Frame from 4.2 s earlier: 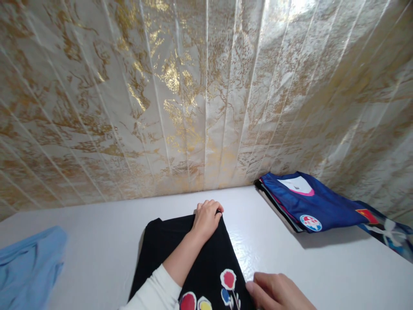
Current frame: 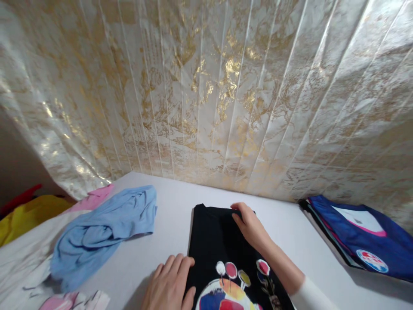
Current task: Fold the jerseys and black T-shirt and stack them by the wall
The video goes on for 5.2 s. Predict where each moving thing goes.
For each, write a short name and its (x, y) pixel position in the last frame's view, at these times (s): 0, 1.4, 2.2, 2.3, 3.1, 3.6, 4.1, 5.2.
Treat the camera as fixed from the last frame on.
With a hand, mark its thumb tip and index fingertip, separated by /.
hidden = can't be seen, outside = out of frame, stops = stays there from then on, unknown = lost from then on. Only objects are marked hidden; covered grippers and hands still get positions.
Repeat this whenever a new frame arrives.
black T-shirt with colorful print: (227, 263) (227, 248) (236, 262) (234, 262) (233, 249) (235, 251) (233, 252) (232, 253)
right hand: (233, 215)/(229, 210) (255, 211)/(253, 211) outside/(281, 283) outside/(280, 288) (241, 254)/(243, 231) (234, 257)/(238, 235) (244, 249)/(249, 230) (253, 221)/(252, 210)

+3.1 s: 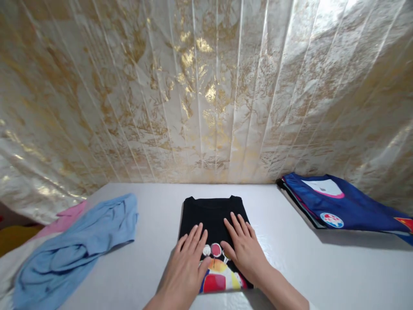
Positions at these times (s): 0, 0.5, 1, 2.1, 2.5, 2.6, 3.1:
left hand: (207, 253)/(208, 230) (213, 264)/(212, 238) (213, 266)/(207, 238) (195, 229)/(188, 212) (221, 255)/(216, 230) (221, 259)/(217, 232) (223, 263)/(220, 238)
right hand: (223, 242)/(224, 220) (215, 246)/(220, 225) (225, 237)/(230, 218) (233, 209)/(232, 199) (215, 204)/(211, 201) (209, 205)/(207, 203) (208, 198)/(207, 201)

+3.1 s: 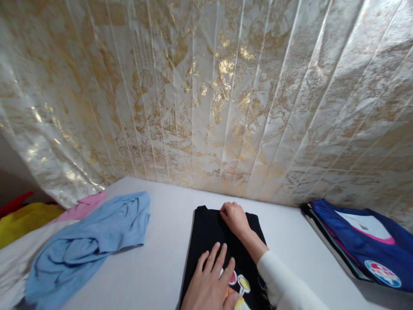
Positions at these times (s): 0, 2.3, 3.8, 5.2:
black T-shirt with colorful print: (227, 261) (228, 266) (229, 268) (226, 270)
right hand: (224, 210)/(222, 213) (230, 211)/(229, 206) (253, 249)/(248, 242) (249, 275)/(242, 268)

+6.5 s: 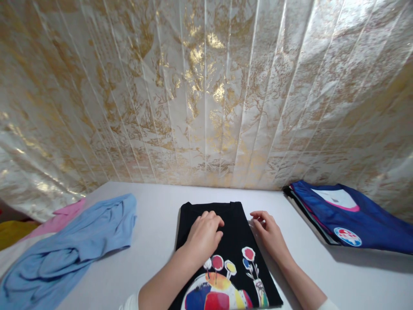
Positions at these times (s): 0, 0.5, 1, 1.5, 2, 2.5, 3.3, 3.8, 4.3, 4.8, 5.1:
left hand: (219, 234)/(223, 230) (252, 264)/(246, 236) (240, 245)/(242, 227) (229, 205)/(233, 204) (230, 200)/(235, 204) (241, 198)/(242, 201) (244, 198)/(245, 200) (247, 202)/(247, 196) (241, 204)/(248, 203) (236, 205)/(249, 206) (237, 207)/(250, 209)
right hand: (256, 221)/(251, 218) (248, 210)/(245, 210) (241, 204)/(238, 204) (243, 203)/(241, 202) (253, 242)/(258, 247) (260, 251)/(264, 265) (248, 225)/(252, 234) (253, 227)/(255, 233) (252, 229)/(256, 240) (259, 241)/(260, 247) (259, 248)/(250, 239)

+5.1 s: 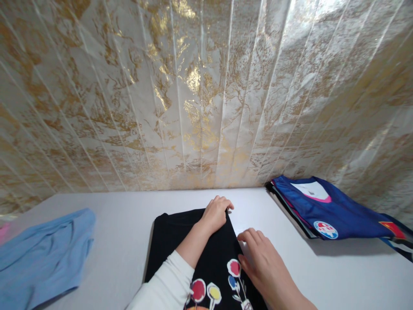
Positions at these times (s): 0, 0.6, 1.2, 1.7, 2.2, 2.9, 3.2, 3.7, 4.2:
left hand: (221, 211)/(234, 211) (224, 207)/(230, 211) (193, 214)/(201, 204) (164, 216)/(164, 216) (162, 215)/(159, 214) (167, 213)/(166, 211) (169, 216)/(167, 214) (164, 222)/(174, 212) (241, 298)/(232, 250)
right hand: (245, 257)/(235, 247) (226, 287)/(224, 245) (212, 263)/(216, 234) (213, 266)/(217, 237) (187, 235)/(182, 223) (166, 215)/(164, 216) (167, 215)/(164, 217) (228, 205)/(225, 205) (227, 211)/(227, 211)

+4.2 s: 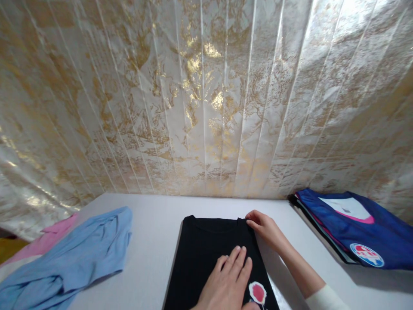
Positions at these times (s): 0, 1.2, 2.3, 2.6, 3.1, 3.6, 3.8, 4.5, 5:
left hand: outside/(253, 260) (251, 223)/(252, 221) (255, 224)/(252, 220) (253, 225)/(255, 222) (247, 220)/(253, 225) (257, 256)/(259, 242) (254, 293)/(252, 253) (223, 284)/(225, 248) (173, 256)/(172, 268)
right hand: (247, 221)/(246, 221) (264, 248)/(260, 243) (264, 265)/(270, 277) (268, 283)/(276, 294) (271, 285)/(278, 302) (267, 281)/(276, 301) (262, 263)/(264, 274) (256, 257)/(264, 271) (256, 258)/(266, 273)

